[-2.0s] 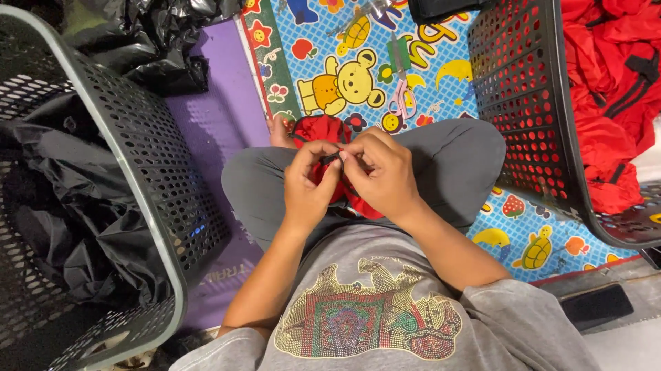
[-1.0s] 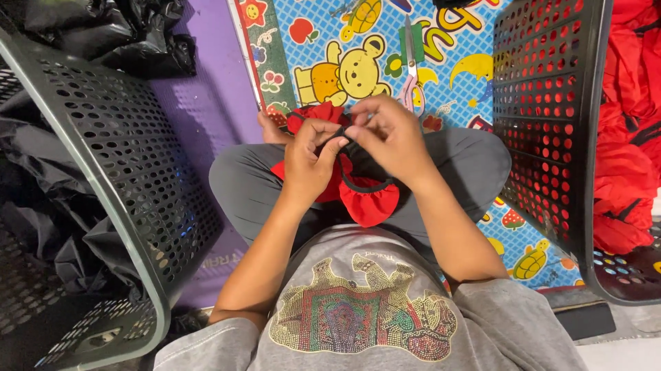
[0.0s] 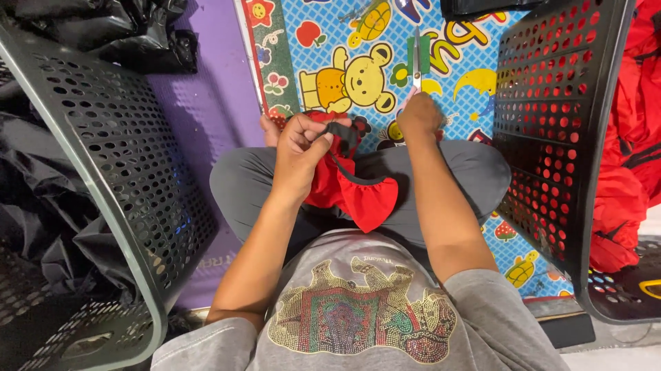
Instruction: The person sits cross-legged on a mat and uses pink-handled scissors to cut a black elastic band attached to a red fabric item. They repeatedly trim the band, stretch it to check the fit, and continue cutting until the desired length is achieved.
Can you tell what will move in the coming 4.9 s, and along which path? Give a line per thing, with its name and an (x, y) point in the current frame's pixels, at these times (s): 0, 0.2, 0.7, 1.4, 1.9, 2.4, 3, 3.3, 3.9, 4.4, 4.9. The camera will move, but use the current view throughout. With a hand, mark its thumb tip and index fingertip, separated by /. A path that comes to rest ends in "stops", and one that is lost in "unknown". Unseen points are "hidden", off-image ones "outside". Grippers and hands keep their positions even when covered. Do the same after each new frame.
red fabric cover with black elastic edge: (346, 185) (343, 182) (330, 185) (315, 190) (318, 189) (316, 190) (307, 186) stops
pink-handled scissors: (416, 80) (414, 81) (401, 124) (360, 179) (362, 179) (363, 179) (364, 187) (360, 185) (360, 185) (361, 183) (374, 181)
left hand: (336, 133)/(331, 123) (330, 133)/(327, 122) (313, 132)/(305, 120) (304, 142)/(299, 136) (309, 143)/(305, 138) (306, 144)/(302, 140) (299, 145)/(299, 144) (297, 147)/(300, 148) stops
right hand: (410, 109)/(418, 104) (403, 113)/(409, 116) (389, 163)/(400, 147) (376, 221)/(377, 195) (378, 221)/(381, 196) (378, 217)/(380, 198) (377, 227)/(382, 200) (376, 227)/(379, 199) (379, 226)/(380, 200) (375, 224)/(379, 200) (387, 223)/(389, 202)

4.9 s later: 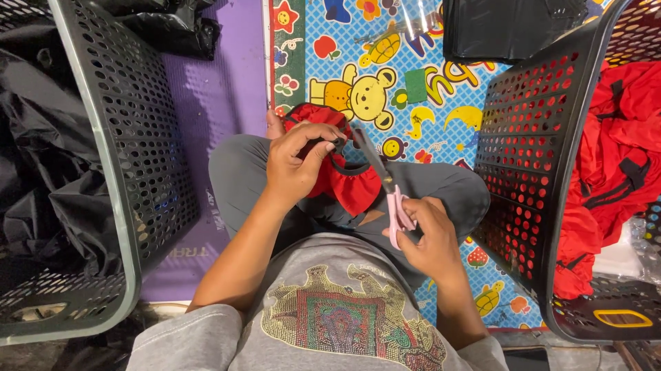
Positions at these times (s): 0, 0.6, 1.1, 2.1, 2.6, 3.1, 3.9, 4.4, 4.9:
red fabric cover with black elastic edge: (337, 177) (338, 178) (337, 178) (337, 178) (337, 178) (343, 178) (356, 163) (354, 164) (360, 179)
pink-handled scissors: (389, 185) (386, 192) (382, 190) (389, 183) (395, 182) (412, 125) (393, 108) (396, 115) (396, 115)
left hand: (335, 139)/(338, 140) (331, 144)/(334, 138) (330, 145)/(333, 138) (330, 146)/(331, 136) (329, 143)/(332, 136) (335, 149)/(333, 132) (339, 138)/(341, 128) (353, 152)/(356, 152) (348, 160)/(348, 173)
right hand: (393, 228)/(399, 207) (397, 235)/(399, 209) (397, 233)/(400, 212) (393, 221)/(406, 199) (397, 220)/(411, 202) (409, 165)/(416, 153) (401, 121)/(404, 116) (365, 159)/(366, 159) (388, 169)/(385, 167)

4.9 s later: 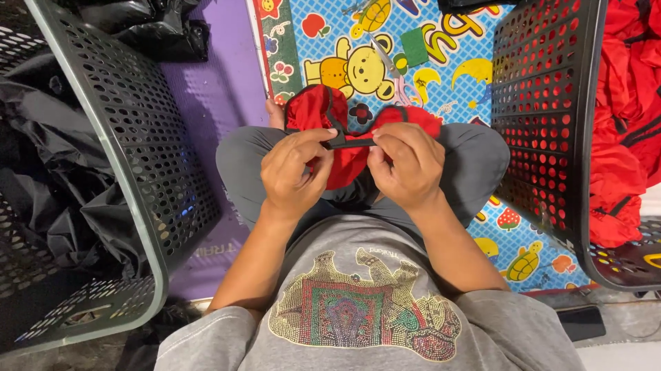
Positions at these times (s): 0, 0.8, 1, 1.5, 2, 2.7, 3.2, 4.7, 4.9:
red fabric cover with black elastic edge: (346, 153) (353, 173) (348, 176) (358, 178) (356, 175) (363, 172) (355, 163) (356, 156) (358, 154)
left hand: (329, 135)/(329, 149) (332, 149)/(344, 150) (331, 156)/(343, 159) (325, 156)/(324, 159) (312, 154)/(319, 152) (321, 155)/(323, 153) (342, 146)/(344, 138) (274, 126)/(265, 118) (237, 121)/(218, 110)
right hand: (376, 139)/(373, 136) (379, 146)/(382, 145) (377, 152)/(385, 154) (397, 146)/(403, 151) (409, 139)/(417, 145) (405, 137)/(413, 144) (392, 137)/(399, 139) (445, 129)/(440, 126) (477, 121)/(488, 113)

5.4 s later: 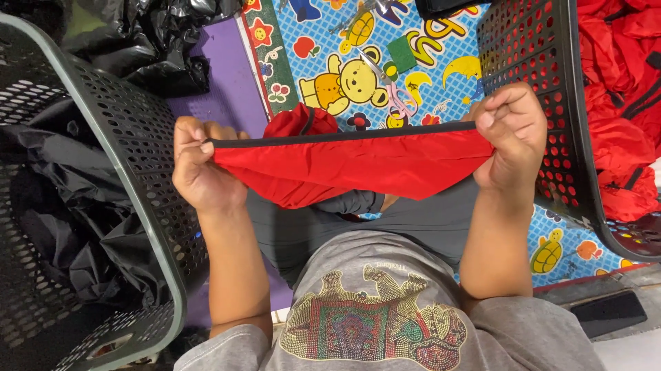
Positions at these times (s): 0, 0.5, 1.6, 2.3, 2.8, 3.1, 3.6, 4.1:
red fabric cover with black elastic edge: (341, 163) (344, 162) (361, 163) (353, 160) (351, 157) (349, 154) (347, 154) (358, 152)
left hand: (206, 148)/(198, 140) (289, 148)/(308, 131) (302, 152)/(313, 159) (306, 148)/(324, 141) (322, 149)/(324, 162) (295, 147)/(297, 161) (278, 149)/(279, 160) (346, 167)/(348, 152)
right hand: (485, 119)/(498, 107) (412, 141)/(404, 129) (430, 132)/(436, 121) (390, 155)/(388, 139) (384, 159)/(384, 157) (397, 157)/(401, 157) (412, 153)/(413, 155) (389, 151)/(390, 152)

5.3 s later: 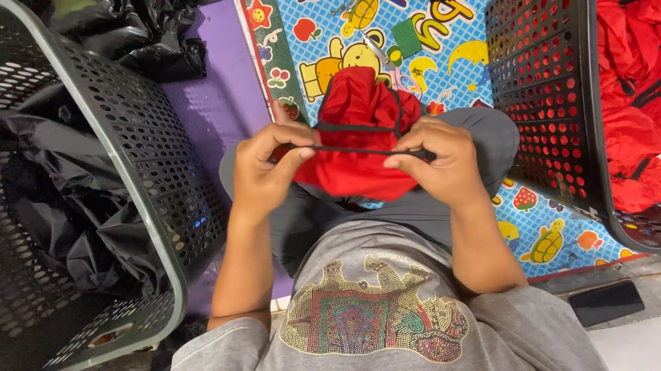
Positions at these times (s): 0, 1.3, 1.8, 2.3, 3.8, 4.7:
red fabric cover with black elastic edge: (358, 139) (363, 169) (361, 172) (376, 146) (367, 155) (357, 170)
left hand: (316, 146)/(313, 142) (286, 160)/(280, 169) (269, 165)/(267, 169) (263, 148)/(274, 168) (356, 158)/(358, 117) (331, 154)/(337, 156)
right hand: (385, 155)/(396, 156) (406, 157)/(409, 164) (419, 162)/(418, 154) (449, 140)/(447, 154) (378, 156)/(371, 138) (383, 157)/(380, 158)

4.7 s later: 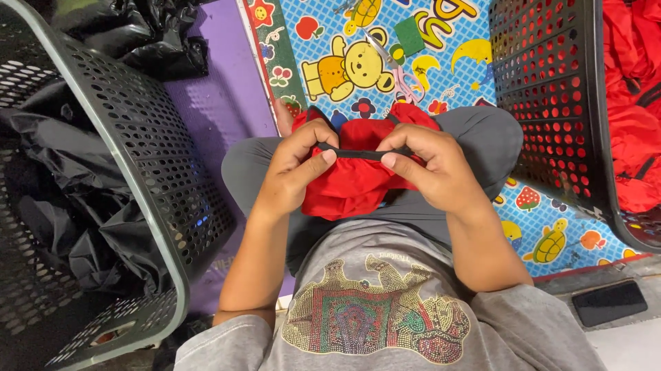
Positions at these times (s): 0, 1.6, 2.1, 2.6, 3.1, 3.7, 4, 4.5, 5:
red fabric cover with black elastic edge: (359, 170) (359, 158) (361, 156) (356, 153) (380, 165) (374, 174) (377, 167) (380, 154) (375, 148)
right hand: (385, 156)/(382, 158) (399, 145)/(392, 141) (402, 142)/(392, 138) (404, 142)/(394, 136) (391, 154)/(387, 149) (389, 150)/(390, 140) (394, 143)/(392, 140) (393, 139)/(384, 146) (389, 146)/(384, 151)

